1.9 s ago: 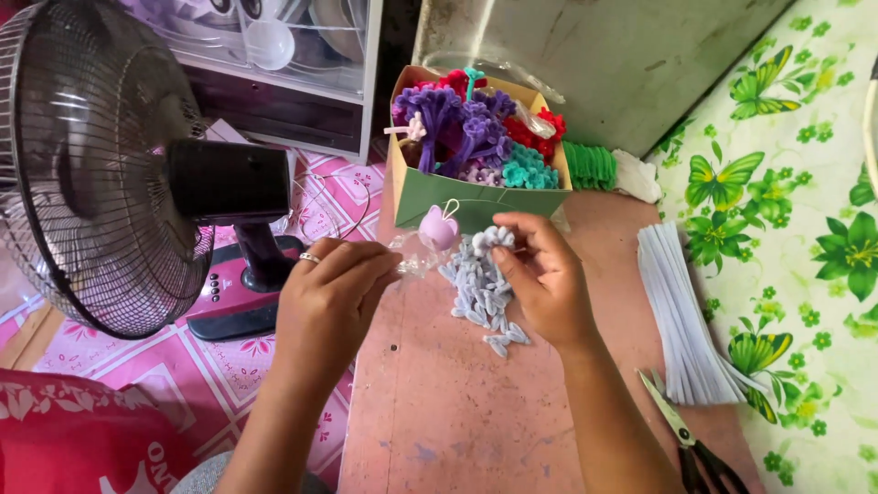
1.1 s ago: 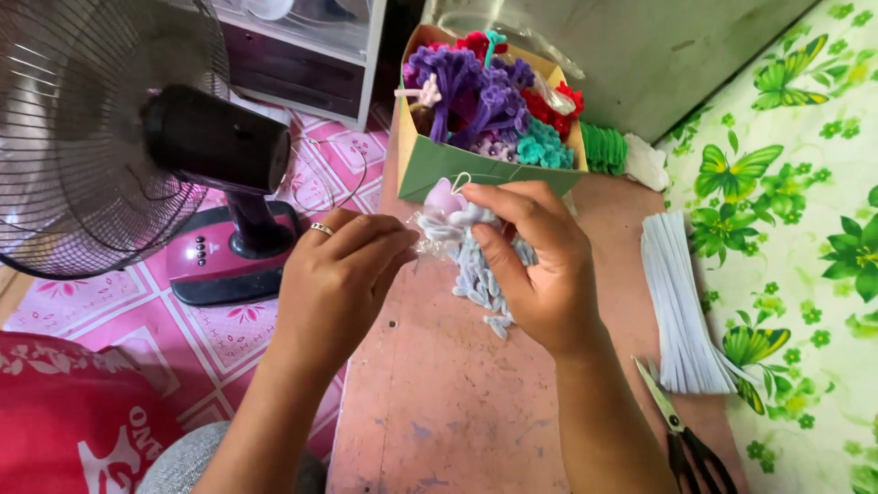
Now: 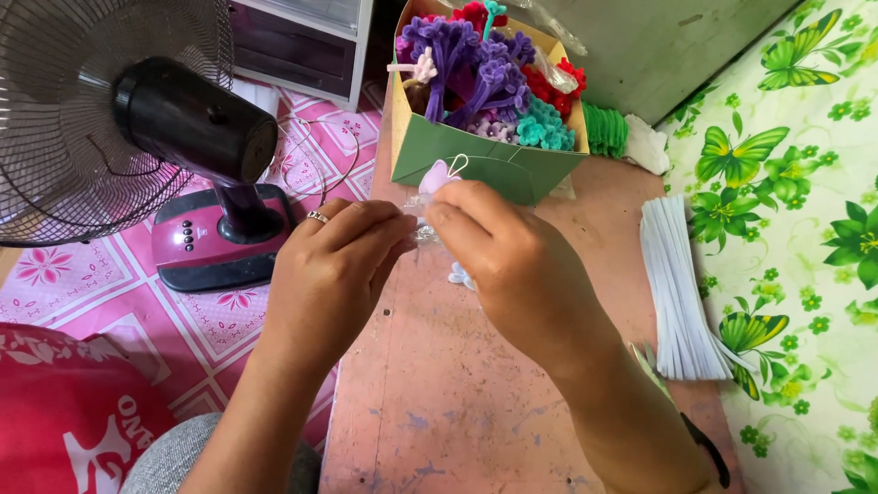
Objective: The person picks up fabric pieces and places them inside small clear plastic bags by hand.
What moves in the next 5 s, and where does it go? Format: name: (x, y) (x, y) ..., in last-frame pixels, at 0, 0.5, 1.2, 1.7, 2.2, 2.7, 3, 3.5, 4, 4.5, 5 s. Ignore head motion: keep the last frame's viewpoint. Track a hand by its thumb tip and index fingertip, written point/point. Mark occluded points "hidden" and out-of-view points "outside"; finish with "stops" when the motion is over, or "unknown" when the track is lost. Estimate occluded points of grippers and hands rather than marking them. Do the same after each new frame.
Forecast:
small clear plastic bag: (421, 226) (369, 205) (351, 214) (409, 215) (458, 252) (469, 253) (377, 207) (345, 215) (397, 207) (433, 227) (427, 229)
pale blue fabric piece: (518, 305) (518, 305) (512, 311) (538, 289) (469, 240) hidden hidden hidden hidden hidden hidden
pale blue fabric piece: (496, 316) (496, 316) (496, 316) (496, 316) (496, 316) (496, 316) (496, 316) (507, 301) (498, 321) (473, 213) (441, 223)
left hand: (409, 232)/(411, 219) (356, 201)/(352, 188) (327, 183)/(331, 178) (396, 217)/(399, 211) (442, 247)/(440, 237) (432, 241)/(431, 227) (353, 197)/(358, 199) (333, 193)/(332, 191) (383, 213)/(380, 207) (413, 231)/(411, 224) (405, 229)/(401, 223)
right hand: (457, 220)/(431, 211) (509, 223)/(523, 218) (519, 319)/(519, 312) (544, 297)/(539, 287) (487, 237)/(487, 229) (529, 237)/(519, 225) (494, 332)/(495, 311) (517, 303)/(508, 294) (504, 326)/(497, 311) (475, 211)/(468, 186) (469, 217)/(445, 175)

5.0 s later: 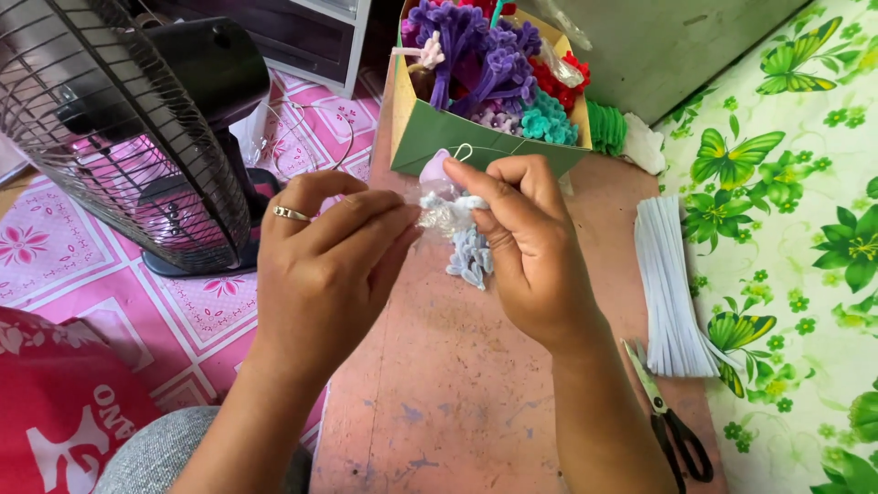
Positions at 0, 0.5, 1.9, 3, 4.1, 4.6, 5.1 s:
small clear plastic bag: (436, 214) (434, 214) (431, 219) (395, 194) (328, 203) (324, 203) (381, 187)
pale blue fabric piece: (464, 204) (421, 200) (443, 213) hidden hidden hidden hidden
pale blue fabric piece: hidden hidden hidden hidden (456, 266) (458, 267) (482, 252)
left hand: (413, 213)/(409, 207) (418, 215)/(411, 215) (409, 215)/(407, 213) (379, 198)/(377, 197) (321, 165)/(315, 173) (302, 157)/(294, 162) (371, 196)/(367, 192)
right hand: (480, 203)/(456, 159) (467, 198)/(438, 193) (453, 203)/(452, 200) (486, 286)/(483, 275) (492, 210)/(480, 197) (467, 280)/(462, 269) (488, 261)/(478, 248)

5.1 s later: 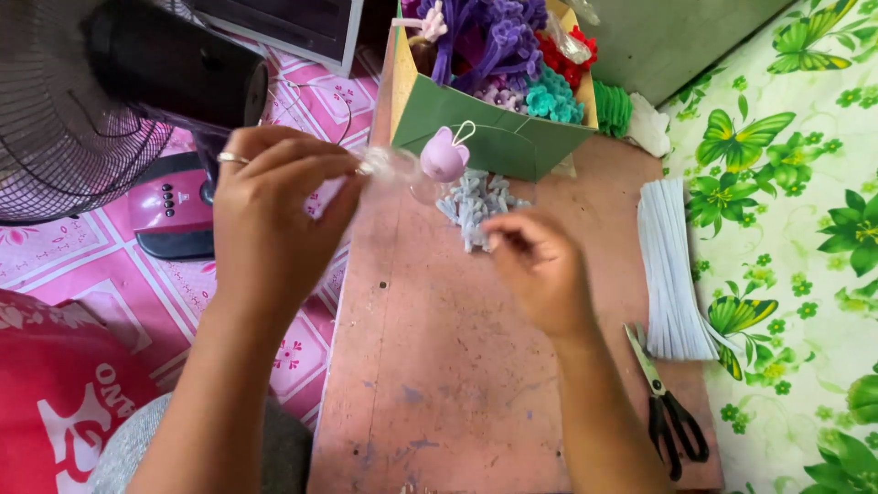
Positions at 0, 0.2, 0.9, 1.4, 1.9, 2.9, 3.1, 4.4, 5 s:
small clear plastic bag: (384, 169) (407, 183) (387, 173) (339, 170) (435, 197) (427, 194) (425, 199) (393, 176) (407, 186)
pale blue fabric piece: (486, 237) (480, 188) hidden hidden hidden hidden hidden hidden hidden
pale blue fabric piece: hidden hidden hidden (488, 244) (539, 219) (435, 185) hidden hidden hidden
pale blue fabric piece: hidden hidden hidden hidden hidden hidden hidden (520, 205) (443, 158)
left hand: (374, 178)/(370, 174) (392, 187)/(387, 185) (369, 169)/(363, 163) (325, 132)/(324, 134) (415, 191)/(412, 191) (408, 189)/(408, 190) (409, 188)/(408, 188) (370, 169)/(368, 169) (386, 178)/(385, 178)
right hand: (492, 247)/(482, 233) (512, 190)/(497, 173) (446, 164)/(458, 136) (480, 254)/(481, 228) (534, 230)/(534, 224) (450, 178)/(430, 166) (445, 185)/(415, 152) (547, 205)/(541, 198) (452, 175)/(442, 148)

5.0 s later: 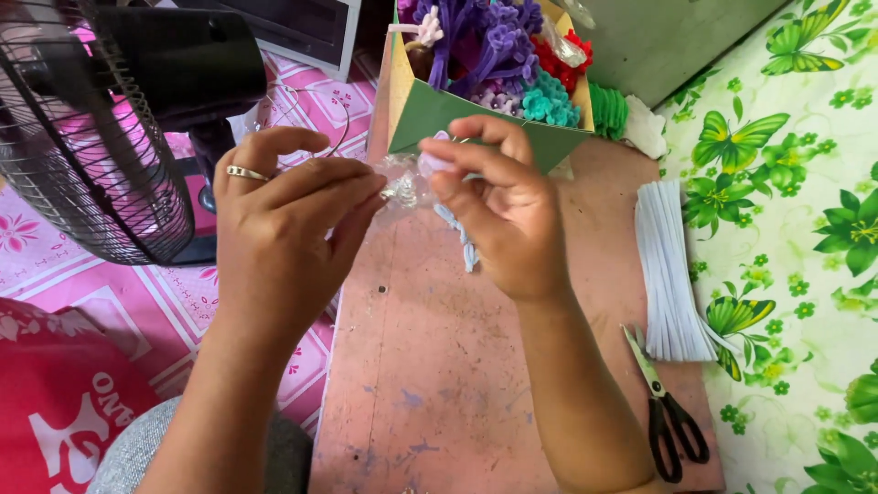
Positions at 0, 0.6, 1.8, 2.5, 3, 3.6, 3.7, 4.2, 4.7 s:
small clear plastic bag: (401, 188) (337, 180) (432, 229) (431, 222) (329, 195) (341, 205) (343, 207) (383, 210) (421, 220)
pale blue fabric piece: hidden hidden (466, 212) (440, 211) hidden hidden hidden hidden hidden
pale blue fabric piece: hidden hidden hidden hidden (485, 260) (481, 261) (494, 255) (496, 285) (496, 285)
pale blue fabric piece: hidden hidden hidden hidden hidden hidden hidden (512, 253) (520, 213)
left hand: (380, 181)/(378, 180) (322, 152)/(317, 151) (415, 215)/(415, 222) (419, 209)/(416, 217) (315, 151)/(306, 145) (333, 169)/(325, 156) (339, 175)/(330, 159) (376, 199)/(375, 181) (403, 215)/(404, 213)
right hand: (446, 177)/(435, 150) (457, 252)/(469, 211) (460, 253)/(449, 230) (456, 222)/(452, 207) (500, 217)/(495, 205) (490, 268)/(485, 257) (501, 264)/(495, 253) (517, 256)/(522, 255) (510, 220)/(528, 208)

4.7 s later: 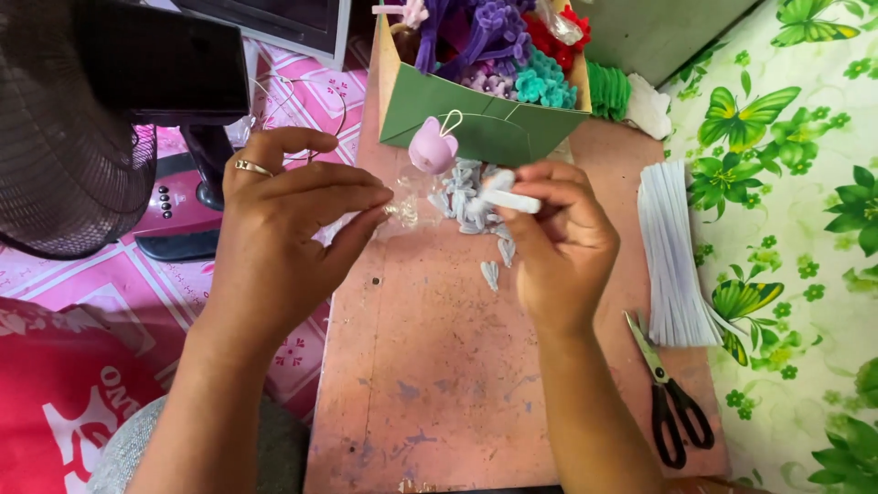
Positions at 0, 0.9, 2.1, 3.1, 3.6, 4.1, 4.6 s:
small clear plastic bag: (403, 209) (407, 208) (317, 179) (356, 187) (395, 195) (414, 215) (413, 218)
pale blue fabric piece: (490, 274) hidden (490, 269) (510, 247) (521, 194) (438, 199) hidden
pale blue fabric piece: (509, 198) (433, 204) hidden hidden hidden hidden hidden
left hand: (385, 204)/(385, 201) (384, 200)/(384, 201) (292, 141)/(297, 140) (344, 163)/(346, 157) (369, 190)/(376, 182) (387, 203)/(398, 194) (392, 206)/(401, 197)
right hand: (499, 205)/(516, 192) (447, 210)/(445, 200) (494, 275)/(488, 252) (510, 248)/(505, 234) (519, 201)/(528, 191) (460, 204)/(439, 194) (436, 205)/(418, 144)

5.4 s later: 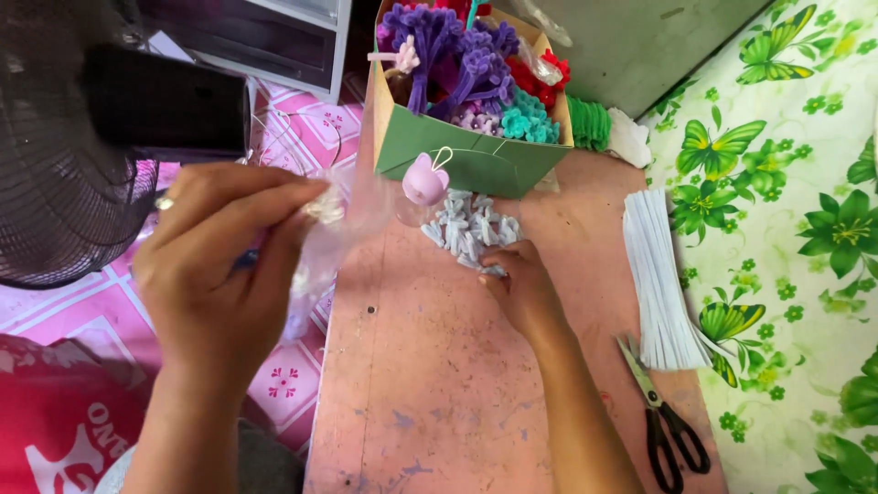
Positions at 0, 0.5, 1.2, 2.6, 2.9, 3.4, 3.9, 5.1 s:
small clear plastic bag: (329, 233) (332, 226) (382, 227) (396, 242) (340, 236) (351, 245) (367, 241) (382, 237)
pale blue fabric piece: (492, 270) (508, 287) (519, 249) (405, 219) hidden hidden hidden hidden
left hand: (299, 190)/(306, 181) (301, 193)/(314, 185) (359, 215)/(369, 205) (380, 229)/(384, 216) (320, 206)/(332, 191) (343, 214)/(350, 201) (345, 210)/(353, 193) (369, 223)/(379, 209)
right hand: (484, 277)/(482, 262) (504, 291)/(495, 273) (512, 257)/(516, 233) (429, 232)/(403, 209) (496, 232)/(481, 212) (473, 280)/(479, 243) (497, 262)/(494, 256) (397, 226)/(399, 219)

